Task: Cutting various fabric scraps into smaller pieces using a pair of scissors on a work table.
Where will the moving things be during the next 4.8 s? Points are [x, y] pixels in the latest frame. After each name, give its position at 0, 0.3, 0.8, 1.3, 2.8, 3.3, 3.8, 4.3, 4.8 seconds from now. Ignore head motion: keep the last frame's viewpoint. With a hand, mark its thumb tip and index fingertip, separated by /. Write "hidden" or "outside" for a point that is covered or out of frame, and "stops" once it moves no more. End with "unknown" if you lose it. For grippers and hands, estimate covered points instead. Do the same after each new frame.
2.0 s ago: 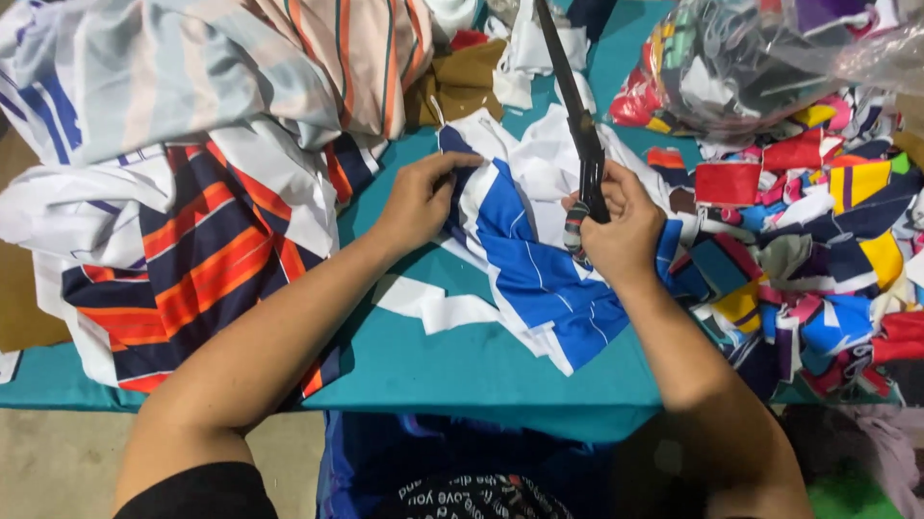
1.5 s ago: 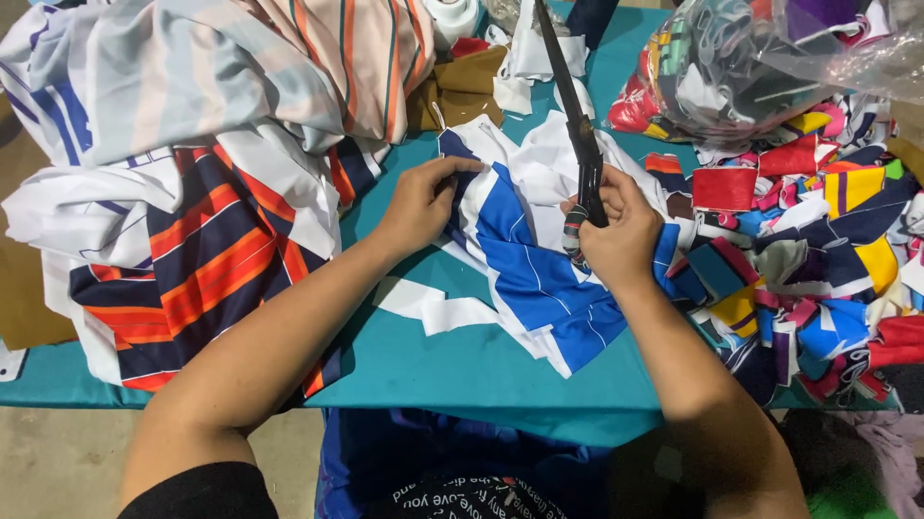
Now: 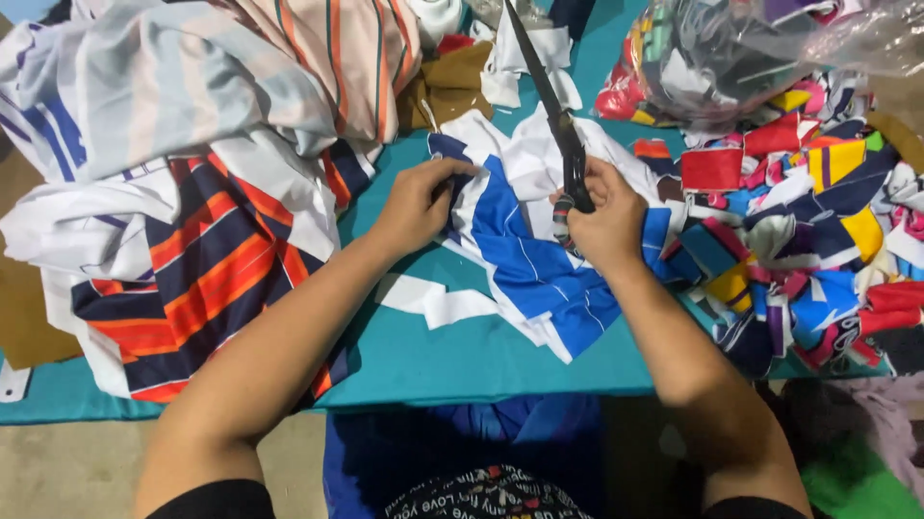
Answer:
large black scissors: [567, 138] [576, 135] [648, 187] [607, 156] [510, 271] [526, 133] [552, 127] [569, 112] [524, 152]
blue, white and navy fabric piece: [531, 245] [528, 245] [542, 240] [544, 240] [536, 215] [517, 231] [513, 239] [516, 235] [521, 239]
left hand: [444, 182]/[478, 168] [444, 179]/[472, 156] [549, 181]/[520, 156] [498, 191]/[481, 144] [465, 224]/[456, 229] [453, 186]/[442, 171] [452, 201]/[441, 168] [434, 182]/[466, 165] [447, 200]/[484, 204]
right hand: [555, 198]/[577, 162] [573, 207]/[592, 157] [659, 256]/[666, 225] [601, 220]/[630, 187] [530, 349]/[526, 292] [534, 197]/[544, 158] [559, 202]/[566, 160] [541, 162]/[572, 143] [542, 218]/[541, 174]

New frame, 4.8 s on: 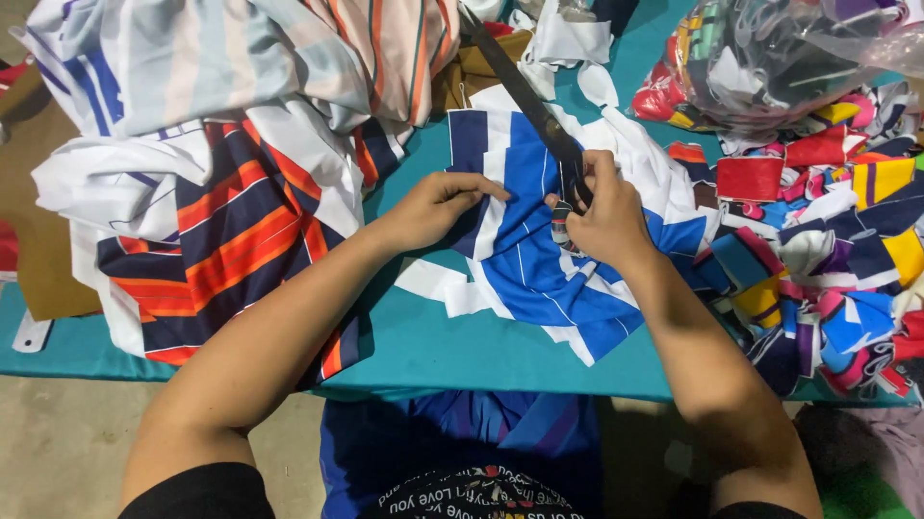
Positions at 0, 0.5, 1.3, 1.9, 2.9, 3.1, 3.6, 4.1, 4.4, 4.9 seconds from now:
large black scissors: [559, 141] [552, 138] [551, 137] [555, 135] [567, 134] [562, 144] [555, 142] [599, 192] [609, 162] [631, 168]
blue, white and navy fabric piece: [549, 231] [551, 226] [548, 223] [548, 222] [552, 223] [548, 226] [553, 231] [551, 219] [555, 219] [579, 216]
left hand: [476, 185]/[514, 191] [464, 169]/[504, 174] [463, 166]/[501, 168] [464, 163]/[499, 163] [461, 170]/[480, 126] [460, 173]/[480, 129] [485, 196]/[498, 135] [483, 233]/[508, 169] [497, 233]/[516, 157] [471, 126]/[482, 113]
right hand: [571, 211]/[574, 166] [572, 217]/[568, 166] [551, 203]/[570, 161] [547, 200]/[569, 163] [560, 199]/[591, 160] [571, 211]/[580, 163] [564, 204]/[580, 164] [633, 262]/[647, 224] [626, 240]/[626, 203] [644, 232]/[653, 193]

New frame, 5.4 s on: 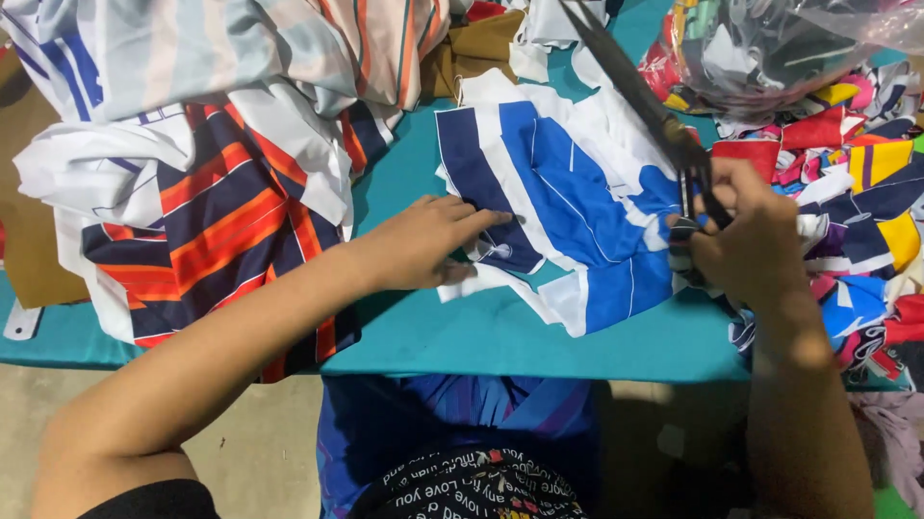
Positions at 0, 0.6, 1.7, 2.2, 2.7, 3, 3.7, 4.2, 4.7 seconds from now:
large black scissors: [679, 143] [669, 155] [584, 109] [598, 98] [599, 140] [601, 112] [591, 171] [563, 261] [543, 261]
blue, white and navy fabric piece: [570, 199] [565, 206] [550, 182] [558, 183] [561, 180] [553, 182] [563, 173] [579, 177] [581, 180]
left hand: [468, 277]/[508, 220] [440, 202]/[404, 222] [456, 145]/[454, 185] [499, 99]/[508, 94] [500, 166]/[449, 145] [466, 141]/[453, 131] [512, 192]/[532, 185] [492, 163]/[501, 131] [491, 166]/[496, 110]
right hand: [672, 209]/[693, 175] [651, 232]/[685, 182] [563, 174]/[594, 143] [579, 173]/[601, 138] [615, 218]/[637, 152] [571, 196]/[604, 165] [563, 231]/[567, 198] [607, 319]/[587, 372] [585, 332]/[524, 313]

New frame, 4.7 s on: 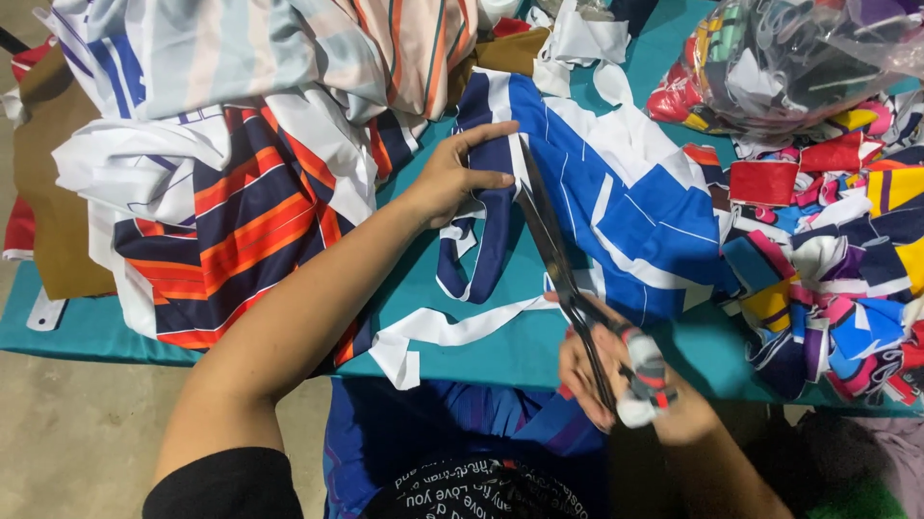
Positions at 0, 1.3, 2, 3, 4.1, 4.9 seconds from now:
large black scissors: [560, 277] [517, 229] [513, 225] [521, 223] [520, 220] [527, 226]
blue, white and navy fabric piece: [599, 199] [581, 193] [581, 189] stops
left hand: [512, 182]/[518, 128] [499, 169]/[480, 92] [499, 171]/[479, 88] [502, 177]/[480, 93] [506, 189]/[487, 100] [470, 132]/[471, 96]
right hand: [601, 349]/[539, 328] [539, 278]/[499, 255] [513, 285]/[498, 257] [534, 264]/[497, 241] [527, 267]/[501, 241] [531, 302]/[515, 261]

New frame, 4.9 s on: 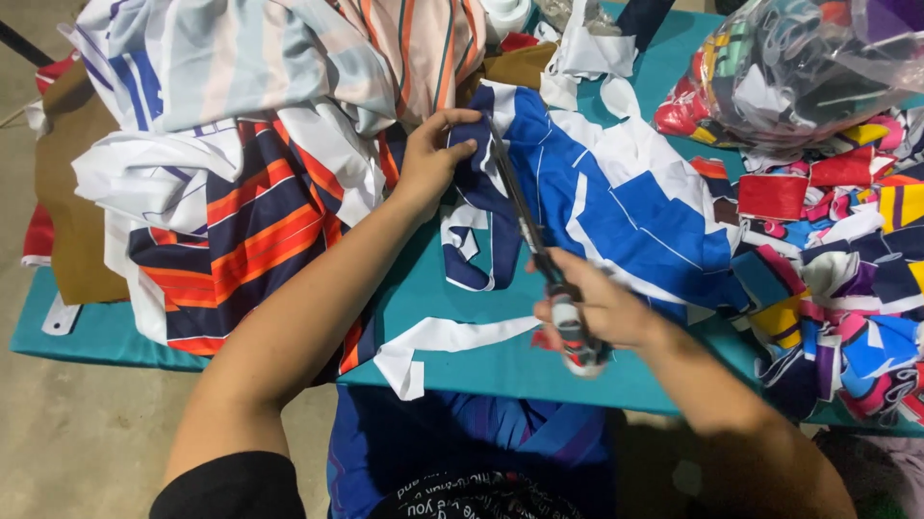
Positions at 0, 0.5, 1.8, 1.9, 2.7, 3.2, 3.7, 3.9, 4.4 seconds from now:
large black scissors: [531, 238] [664, 275] [573, 138] [575, 138] [645, 141] [569, 172] [554, 200] [576, 206] [601, 212]
blue, white and navy fabric piece: [592, 199] [594, 200] [581, 206] [582, 201] [583, 203] [588, 203] [584, 193] [585, 190] [579, 183]
left hand: [476, 145]/[477, 110] [476, 158]/[504, 164] [507, 173]/[520, 154] [491, 141]/[493, 118] [479, 151]/[513, 138] [491, 156]/[501, 135] [468, 137]/[468, 94] [469, 138]/[465, 100] [472, 137]/[462, 88]
right hand: [535, 314]/[519, 273] [727, 373]/[696, 294] [540, 197]/[572, 177] [546, 195]/[575, 175] [578, 194]/[624, 162] [573, 244]/[538, 184] [637, 236]/[549, 233] [648, 246]/[557, 242] [631, 256]/[545, 252]

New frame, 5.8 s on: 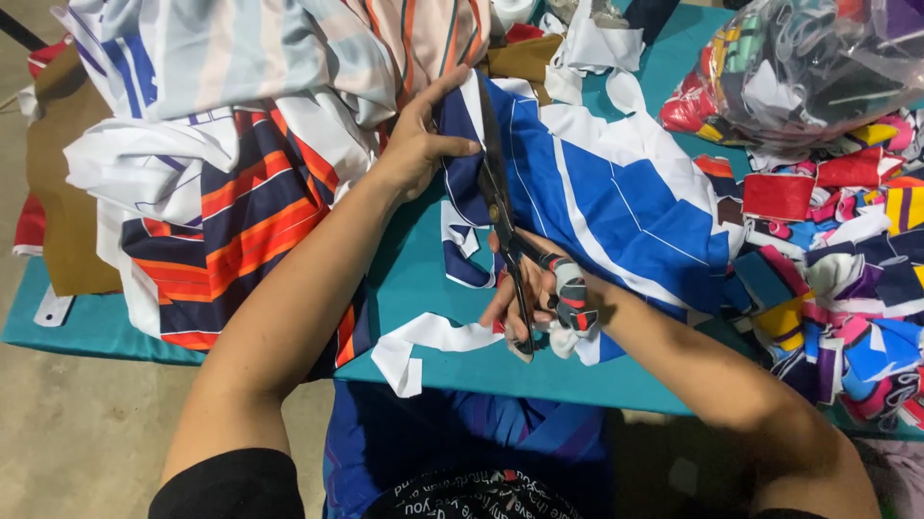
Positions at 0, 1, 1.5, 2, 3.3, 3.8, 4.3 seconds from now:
left hand: [475, 150]/[469, 73] [473, 164]/[471, 67] [469, 121]/[467, 56] [469, 140]/[465, 65] [480, 156]/[468, 59] [481, 160]/[462, 58] [482, 165]/[466, 64]
right hand: [496, 230]/[487, 328] [503, 280]/[484, 258] [497, 253]/[475, 253] [524, 281]/[485, 259] [486, 289]/[479, 252] [485, 306]/[480, 249] [487, 294]/[482, 246]

